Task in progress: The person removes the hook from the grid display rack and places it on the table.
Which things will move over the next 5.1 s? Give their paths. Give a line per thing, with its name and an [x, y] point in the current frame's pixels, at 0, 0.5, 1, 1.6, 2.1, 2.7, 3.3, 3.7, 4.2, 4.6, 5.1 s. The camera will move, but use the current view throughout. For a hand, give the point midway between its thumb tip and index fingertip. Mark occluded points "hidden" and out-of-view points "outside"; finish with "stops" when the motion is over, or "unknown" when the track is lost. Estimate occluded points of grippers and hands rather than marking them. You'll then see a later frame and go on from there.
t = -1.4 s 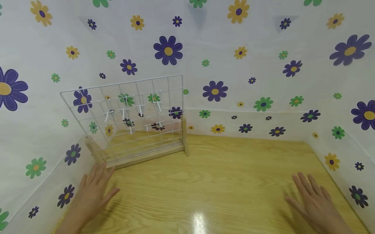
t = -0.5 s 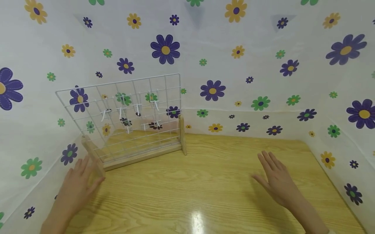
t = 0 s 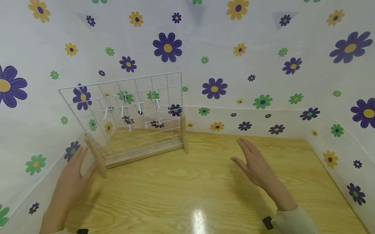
white wire grid rack with wooden base: [134, 120] [134, 120] [134, 120] [134, 120] [134, 120] [134, 122] [141, 124] [146, 124] [158, 124] [170, 124] [183, 124]
left hand: [95, 154] [88, 145] [89, 137] [88, 134] [87, 134] [88, 135] [95, 134] [102, 133] [114, 131] [126, 130] [139, 128]
right hand: [235, 148] [219, 137] [204, 126] [189, 115] [184, 114] [184, 115] [190, 119] [196, 122] [207, 125] [217, 126] [230, 127]

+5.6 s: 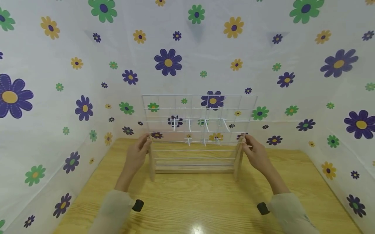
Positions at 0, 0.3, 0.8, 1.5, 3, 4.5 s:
white wire grid rack with wooden base: [197, 133] [205, 134] [215, 133] [223, 132] stops
white metal display hook: [224, 122] [224, 122] [224, 122] [224, 122] [224, 122] [256, 120]
left hand: [153, 136] [160, 135] [169, 135] [176, 133] stops
right hand: [241, 138] [248, 139] [257, 139] [264, 138] [271, 136] [257, 127]

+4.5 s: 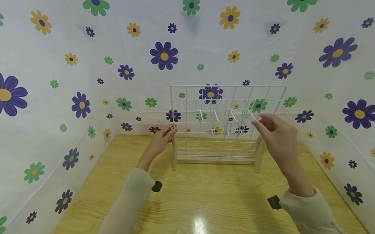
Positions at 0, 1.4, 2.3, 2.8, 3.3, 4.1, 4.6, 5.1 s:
white metal display hook: [251, 113] [256, 106] [279, 114] [285, 131] [282, 149] [276, 169] [271, 181] [269, 184]
right hand: [254, 120] [268, 112] [295, 123] [301, 140] [294, 155] [284, 172] [278, 181] [276, 185]

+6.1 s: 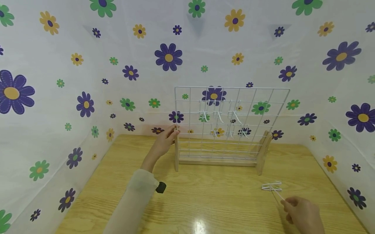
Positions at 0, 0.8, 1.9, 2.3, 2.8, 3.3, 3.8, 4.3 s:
right hand: [281, 200] [279, 211] [279, 211] [276, 190] [265, 156] [249, 135] [237, 121] [242, 112]

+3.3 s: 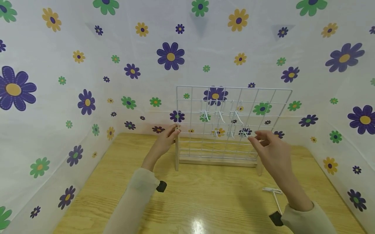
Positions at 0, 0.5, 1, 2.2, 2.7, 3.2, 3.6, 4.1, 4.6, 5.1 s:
white metal display hook: [237, 114] [237, 115] [239, 112] [252, 106] [267, 114] [280, 129] [286, 146] [284, 160] [275, 173] [261, 182]
right hand: [251, 136] [239, 122] [244, 113] [261, 110] [278, 118] [293, 134] [297, 150] [293, 164] [283, 175] [268, 183]

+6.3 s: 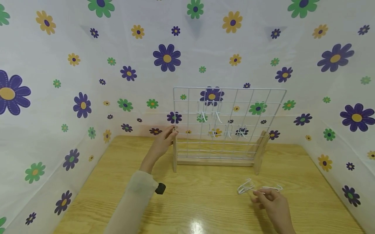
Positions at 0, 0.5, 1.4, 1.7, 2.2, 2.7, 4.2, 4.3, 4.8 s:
right hand: [255, 189] [254, 200] [250, 207] [250, 207] [248, 207] [249, 203] [230, 136] [229, 133] [218, 122]

